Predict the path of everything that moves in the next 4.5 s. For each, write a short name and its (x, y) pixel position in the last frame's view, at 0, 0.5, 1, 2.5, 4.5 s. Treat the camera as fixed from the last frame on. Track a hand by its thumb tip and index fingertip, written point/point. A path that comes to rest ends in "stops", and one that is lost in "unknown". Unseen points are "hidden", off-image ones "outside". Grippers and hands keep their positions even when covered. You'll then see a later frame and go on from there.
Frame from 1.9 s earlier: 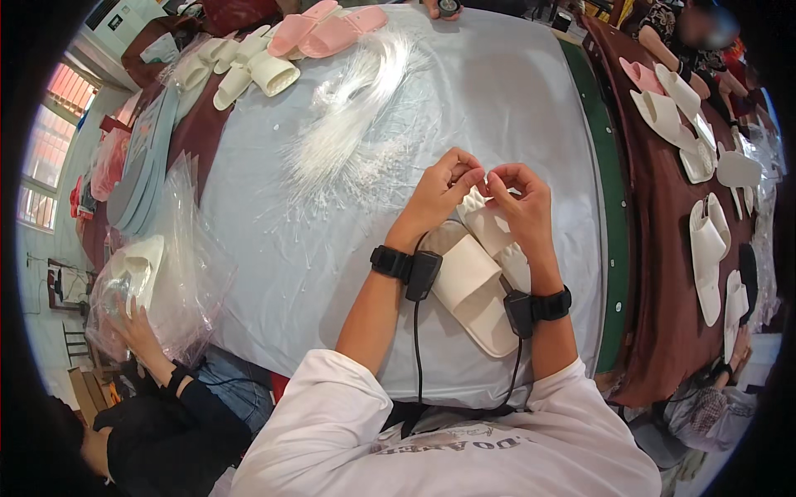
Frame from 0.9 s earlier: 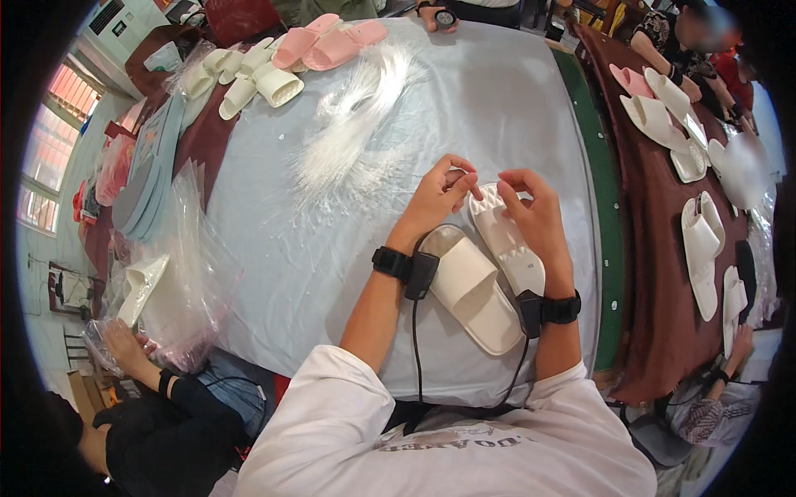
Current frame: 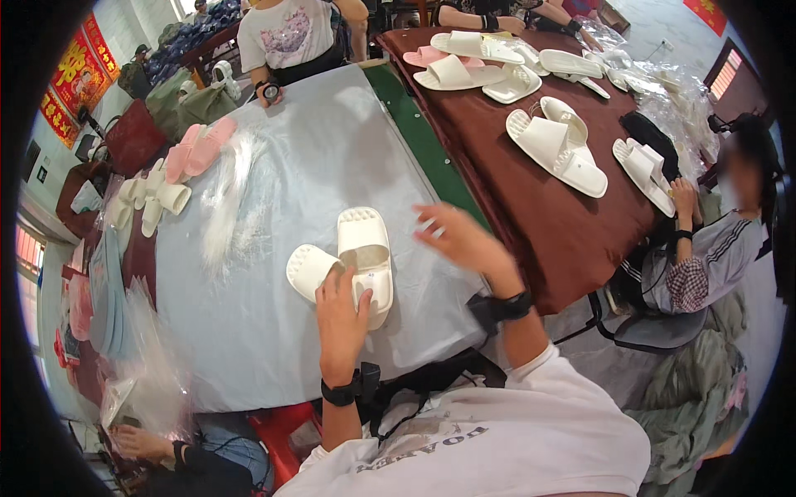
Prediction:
white slipper: (320, 280) (317, 275) (284, 294) (189, 346) (157, 386)
white slipper: (366, 258) (368, 255) (330, 278) (207, 315) (150, 352)
white slipper: (551, 153) (556, 152) (487, 198) (284, 289) (284, 289)
white slipper: (568, 124) (568, 124) (541, 150) (390, 244) (322, 267)
left hand: (364, 292)/(353, 269) (369, 278)/(348, 256) (332, 296)/(311, 285) (222, 338)/(211, 333) (278, 239)/(280, 232)
right hand: (419, 238)/(415, 209) (538, 163)/(546, 145) (484, 217)/(483, 194) (411, 249)/(423, 221) (336, 205)/(340, 211)

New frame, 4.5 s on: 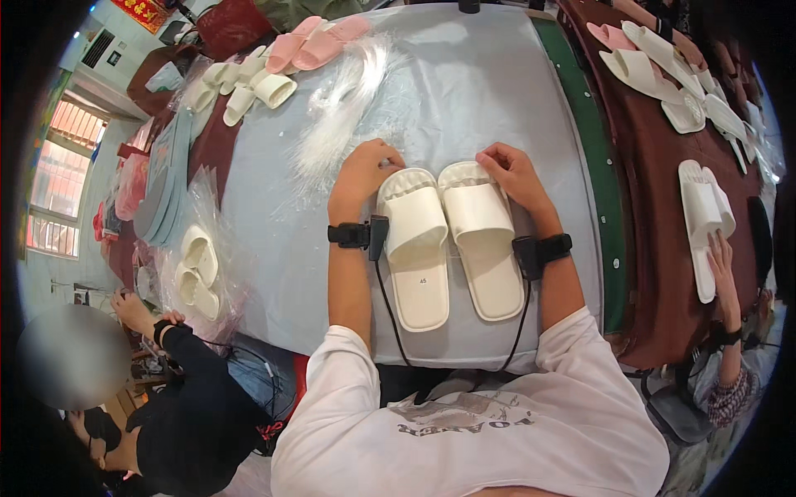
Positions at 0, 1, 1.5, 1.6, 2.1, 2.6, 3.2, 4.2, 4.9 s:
thin clear plastic tie: hidden (461, 175) (464, 196) (501, 207) (497, 241) (490, 280) (476, 303) (461, 306) (454, 315)
left hand: (397, 169)/(400, 162) (461, 210)/(467, 199) (409, 153)/(413, 137) (406, 151)/(411, 135) (428, 174)/(436, 146) (484, 295)/(493, 291) (462, 322)/(458, 322) (443, 325)/(445, 319) (376, 290)/(370, 270)
right hand: (480, 156)/(480, 164) (463, 144)/(441, 155) (465, 190)/(472, 209) (511, 205)/(518, 220) (620, 203)/(599, 209) (528, 269)/(494, 239) (493, 282)/(466, 263) (492, 272)/(472, 261) (547, 267)/(535, 252)

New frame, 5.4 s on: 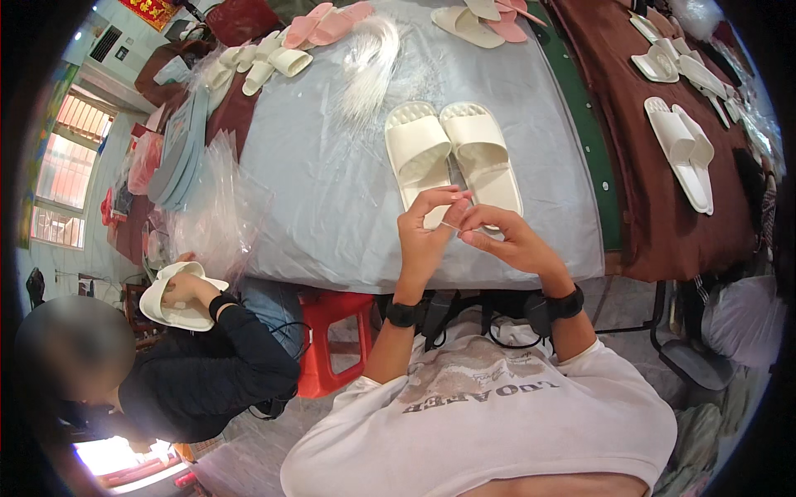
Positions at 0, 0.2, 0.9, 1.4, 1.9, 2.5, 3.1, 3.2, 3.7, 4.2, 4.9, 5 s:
white slipper: (418, 155) (418, 155) (415, 159) (416, 174) (306, 202) (276, 195) (277, 210) stops
white slipper: (480, 155) (480, 155) (483, 161) (476, 175) (343, 173) (315, 190) stops
white slipper: (675, 153) (675, 153) (675, 153) (675, 153) (675, 153) (677, 142) (655, 123) (644, 122) (520, 170) (470, 213) (476, 202) (477, 204)
white slipper: (699, 144) (699, 144) (699, 144) (699, 144) (699, 144) (699, 144) (699, 144) (699, 144) (604, 154) (535, 158) (507, 167) (508, 168)
thin clear plastic tie: (455, 224) (475, 204) (518, 198) (519, 204) (580, 179) (644, 153) (679, 117) hidden hidden hidden (535, 191) (537, 192)
left hand: (458, 202)/(453, 197) (469, 200)/(462, 189) (477, 154)/(457, 115) (459, 154)/(458, 122) (311, 161)/(304, 133) (290, 186)/(295, 154) (392, 235)/(405, 218) (408, 240)/(423, 222) (478, 234)/(467, 166) (446, 207)/(438, 163) (446, 213)/(421, 173) (447, 215)/(423, 176)
right hand: (468, 239)/(463, 234) (482, 228)/(477, 229) (522, 187)/(517, 189) (523, 192)/(518, 194) (524, 193)/(519, 194) (671, 140)/(665, 139) (680, 116)/(676, 111) (670, 120)/(663, 114) (531, 177)/(518, 169) (559, 163)/(564, 159) (537, 191)/(535, 189) (538, 192)/(536, 190)

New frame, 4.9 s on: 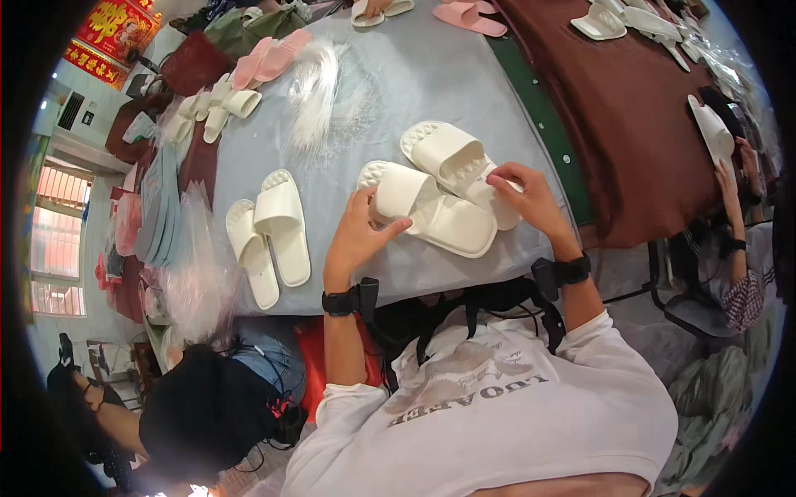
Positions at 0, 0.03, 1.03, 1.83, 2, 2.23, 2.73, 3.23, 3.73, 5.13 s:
thin clear plastic tie: (490, 181) (492, 182) (407, 202) (422, 191) (423, 191) (430, 195) (425, 190) (437, 154) (459, 156) (436, 155)
left hand: (406, 223)/(375, 188) (407, 224)/(378, 191) (394, 190)/(401, 185) (361, 178)/(365, 176) (353, 174)/(358, 173) (350, 187)/(347, 188) (333, 178)/(337, 178) (378, 125)/(384, 124) (447, 159)/(450, 154) (414, 144)/(420, 145)
right hand: (491, 180)/(490, 179) (492, 181)/(492, 180) (427, 211)/(426, 208) (484, 182)/(480, 172) (506, 170)/(501, 161) (517, 173)/(515, 164) (495, 177)/(494, 171) (474, 163)/(476, 163) (464, 163)/(467, 151) (451, 163)/(459, 170)

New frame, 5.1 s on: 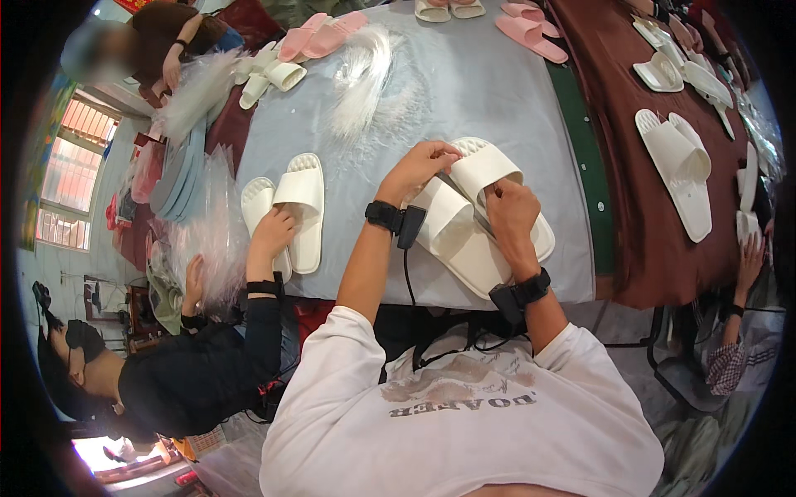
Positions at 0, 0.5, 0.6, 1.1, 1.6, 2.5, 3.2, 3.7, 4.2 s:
white slipper: (495, 184) (487, 178) (484, 182) (473, 186) (472, 182) (472, 196) stops
thin clear plastic tie: (473, 171) hidden hidden hidden hidden (433, 148) stops
left hand: (453, 156)/(459, 158) (452, 146)/(453, 150) (445, 139)/(445, 141) (426, 135)/(429, 140) (428, 145)/(426, 145) (428, 154)/(426, 147) stops
right hand: (487, 184)/(493, 192) (490, 189)/(496, 192) (499, 185)/(506, 186) (440, 142)/(437, 138) (456, 139)/(452, 140) (448, 153)/(442, 148) stops

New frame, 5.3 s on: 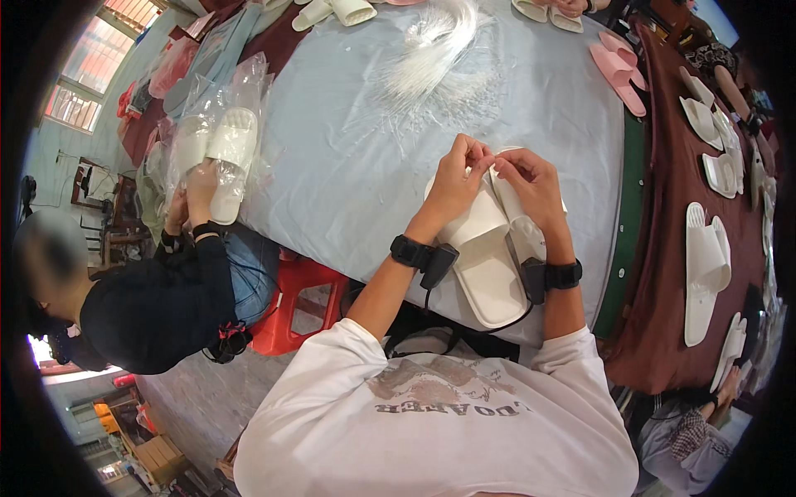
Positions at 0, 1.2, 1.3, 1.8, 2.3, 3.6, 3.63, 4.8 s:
white slipper: (481, 252) (481, 252) (481, 252) (481, 252) (481, 252) (481, 252) (481, 252) (394, 180)
white slipper: (517, 214) (520, 220) (520, 221) (520, 221) (521, 220) (539, 230) (539, 230) (477, 215)
left hand: (491, 158)/(478, 156) (500, 163)/(495, 154) (498, 164)/(495, 155) (496, 166)/(491, 161) (497, 163)/(497, 159) (496, 196)/(497, 182) (502, 213)/(504, 196) (477, 255)/(445, 208)
right hand: (500, 163)/(498, 162) (506, 157)/(502, 159) (506, 158)/(503, 159) (504, 161)/(506, 164) (507, 158)/(507, 162) (562, 206)/(564, 205) (561, 213)/(563, 211) (587, 262)/(589, 255)

